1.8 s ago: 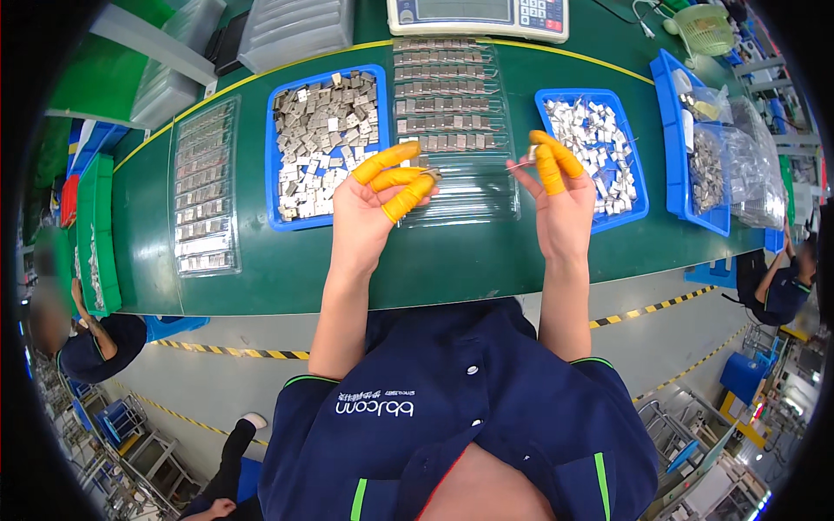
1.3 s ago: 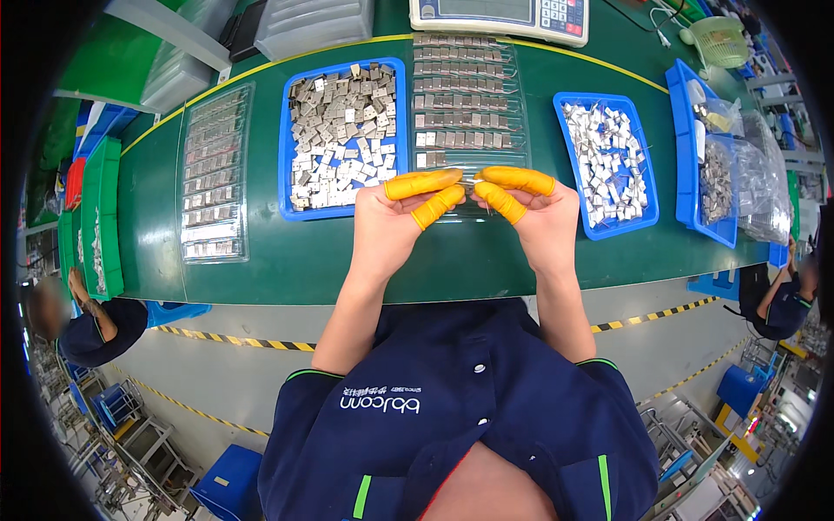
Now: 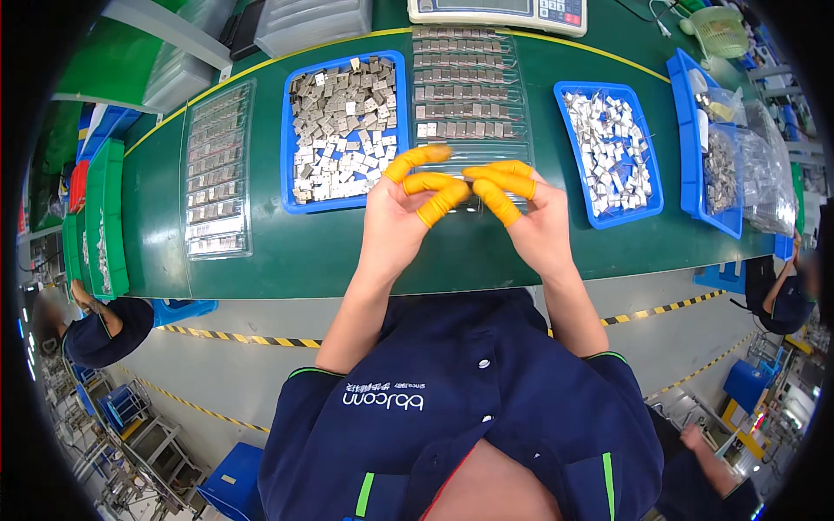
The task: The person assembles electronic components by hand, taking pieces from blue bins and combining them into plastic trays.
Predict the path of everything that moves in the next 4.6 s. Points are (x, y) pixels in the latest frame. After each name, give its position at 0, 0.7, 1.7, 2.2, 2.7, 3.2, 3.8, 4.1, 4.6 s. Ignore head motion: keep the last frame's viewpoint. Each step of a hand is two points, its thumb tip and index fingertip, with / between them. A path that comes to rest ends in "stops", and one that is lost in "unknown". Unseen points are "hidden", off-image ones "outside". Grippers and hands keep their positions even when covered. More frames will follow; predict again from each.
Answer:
silver metal connector shell: (467, 185) (491, 155) (452, 149) stops
silver metal connector shell: hidden hidden hidden hidden hidden (349, 124) (369, 123) (436, 150) (446, 165)
white connector insert with wire: hidden hidden hidden hidden (641, 153) (638, 166) (597, 134) (474, 145) (456, 167)
left hand: (455, 187)/(449, 161) (426, 193)/(431, 196) (355, 165)/(352, 157) (343, 135)/(332, 125) (333, 131)/(325, 121) (355, 128)/(345, 121) (357, 130)/(355, 116) (428, 163)/(424, 145) (435, 182)/(431, 161)
right hand: (479, 200)/(473, 177) (491, 176)/(491, 143) (500, 143)/(504, 127) (604, 157)/(614, 150) (646, 154)/(646, 150) (640, 169)/(641, 165) (599, 144)/(600, 129) (489, 154)/(483, 135) (466, 179)/(456, 163)

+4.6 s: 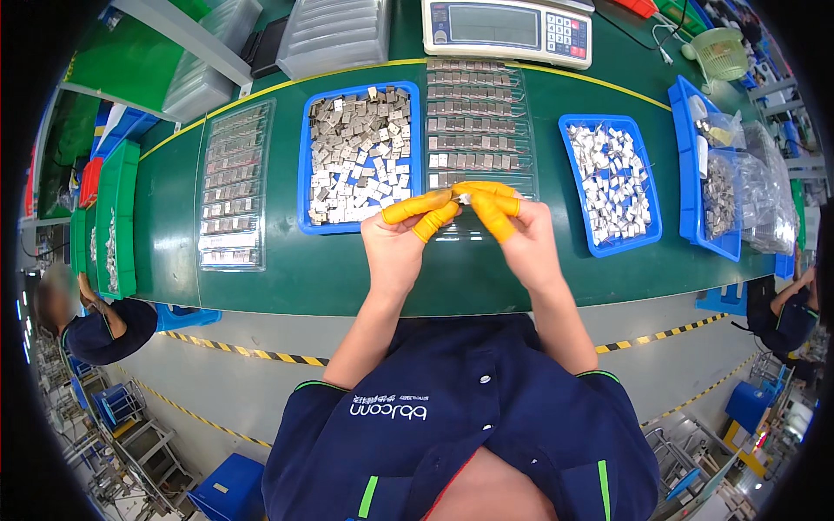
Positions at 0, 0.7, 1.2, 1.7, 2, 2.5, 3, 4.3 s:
silver metal connector shell: (455, 195) (457, 220) (451, 226) (456, 212) (473, 192) (483, 179) (473, 179) (470, 179)
white connector insert with wire: (464, 198) (462, 221) hidden hidden hidden hidden hidden hidden
left hand: (444, 211)/(441, 191) (454, 234)/(453, 216) (449, 207)/(458, 208) (450, 209)/(449, 205) (439, 193)/(440, 191) (442, 188)/(449, 187) (372, 182)/(377, 177) (387, 157)/(367, 148)
right hand: (474, 209)/(464, 194) (470, 223)/(463, 211) (464, 228)/(466, 217) (476, 216)/(474, 190) (484, 201)/(486, 180) (493, 186)/(493, 176) (489, 187)/(491, 176) (634, 184)/(645, 175)

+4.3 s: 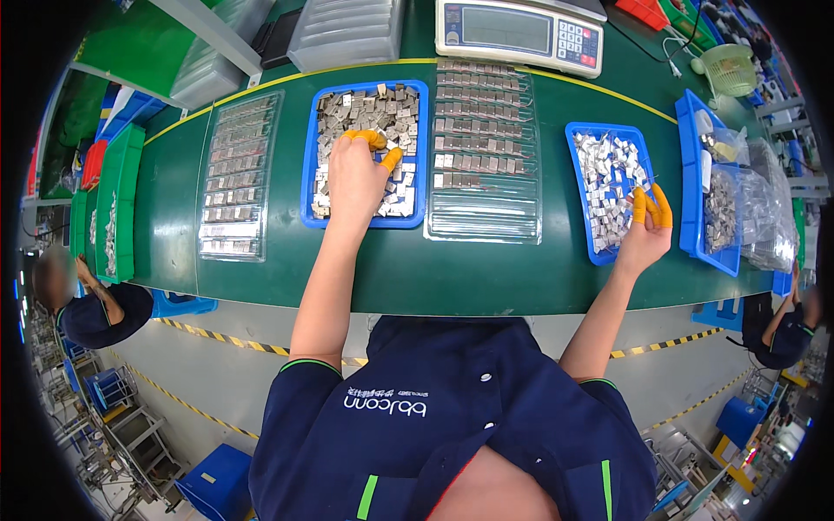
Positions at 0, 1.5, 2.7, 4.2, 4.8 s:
silver metal connector shell: hidden (451, 173) (461, 190) (472, 208) (487, 197)
white connector insert with wire: (645, 188) (516, 178) (481, 204) (476, 210) hidden
left hand: (393, 154)/(374, 145) (442, 187)/(439, 162) (456, 204)/(445, 175) (463, 212)/(467, 200) (454, 203)/(457, 196)
right hand: (637, 195)/(649, 186) (511, 193)/(512, 172) (489, 221)/(493, 194) (475, 226)/(483, 194) (493, 204)/(498, 190)

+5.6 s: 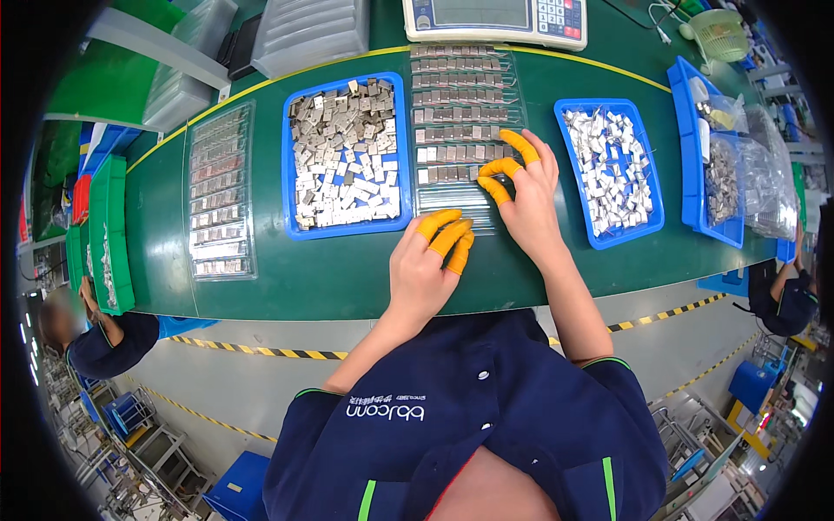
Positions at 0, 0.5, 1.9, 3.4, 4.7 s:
silver metal connector shell: hidden hidden hidden (354, 128) (485, 250)
white connector insert with wire: hidden hidden (613, 163) (555, 164) (492, 260)
left hand: (463, 241)/(465, 223) (447, 230)/(449, 211) (375, 176)/(363, 158) (348, 138)/(353, 130) (474, 251)/(469, 211)
right hand: (493, 182)/(494, 171) (513, 175)/(522, 159) (618, 176)/(620, 157) (564, 174)/(562, 150) (486, 273)/(476, 235)

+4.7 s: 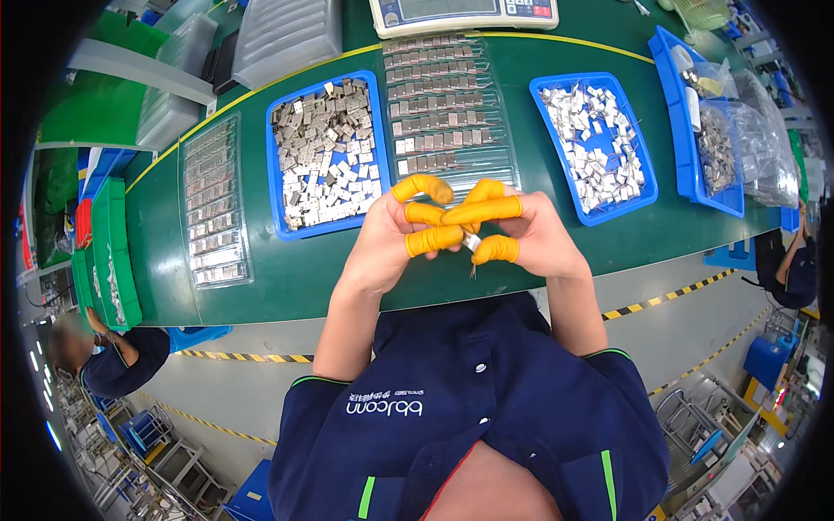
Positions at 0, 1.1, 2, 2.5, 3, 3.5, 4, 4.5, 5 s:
silver metal connector shell: (463, 232) (438, 215) (464, 162) (459, 158) stops
white connector insert with wire: (472, 242) (444, 215) hidden hidden hidden hidden hidden hidden hidden
silver metal connector shell: hidden hidden hidden hidden hidden (339, 146) (396, 159) (426, 179) (436, 187)
white connector insert with wire: hidden hidden hidden hidden (603, 131) (615, 136) (549, 142) (483, 152) (450, 187)
left hand: (452, 235)/(445, 196) (436, 209)/(436, 208) (437, 234)/(433, 220) (333, 184)/(318, 176) (354, 169)/(338, 157) (336, 155)/(327, 148) (385, 171)/(382, 148) (417, 196)/(413, 173) (426, 201)/(423, 178)
right hand: (468, 256)/(453, 218) (458, 218)/(454, 191) (488, 168)/(484, 158) (582, 149)/(591, 134) (608, 143)/(614, 136) (617, 146)/(619, 135) (555, 148)/(554, 133) (481, 170)/(476, 142) (460, 195)/(460, 165)

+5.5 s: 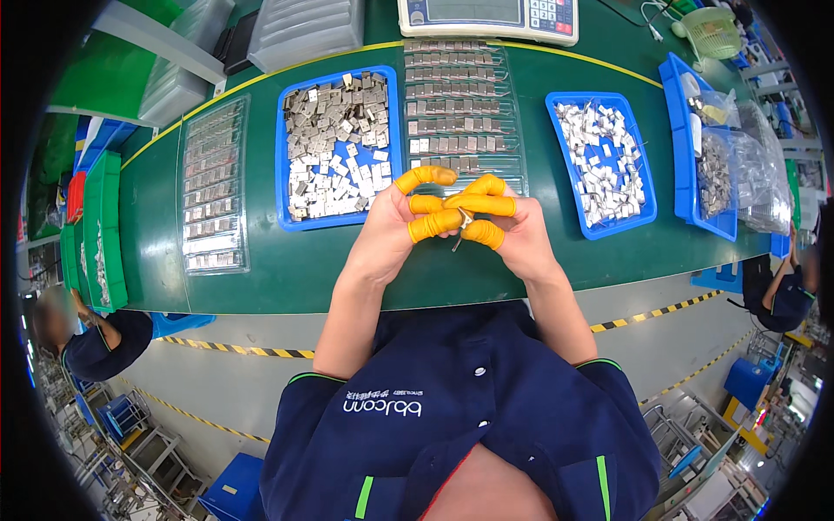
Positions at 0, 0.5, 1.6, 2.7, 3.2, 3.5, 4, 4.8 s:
silver metal connector shell: (460, 214) (469, 209) (488, 172) (482, 162) stops
silver metal connector shell: hidden hidden hidden (352, 150) (372, 145) (447, 189) (463, 176) (469, 187)
white connector insert with wire: hidden hidden hidden (583, 155) (599, 152) (541, 158) (486, 171) (481, 184)
left hand: (454, 214)/(452, 178) (470, 218)/(469, 212) (414, 177)/(437, 188) (351, 155)/(333, 153) (366, 154)/(359, 138) (440, 197)/(438, 183) (454, 190)/(449, 172) (461, 203)/(463, 184)
right hand: (457, 239)/(452, 205) (477, 219)/(477, 195) (505, 185)/(502, 173) (592, 167)/(599, 154) (601, 162)/(606, 152) (551, 169)/(550, 148) (499, 182)/(497, 162) (496, 194)/(496, 172)

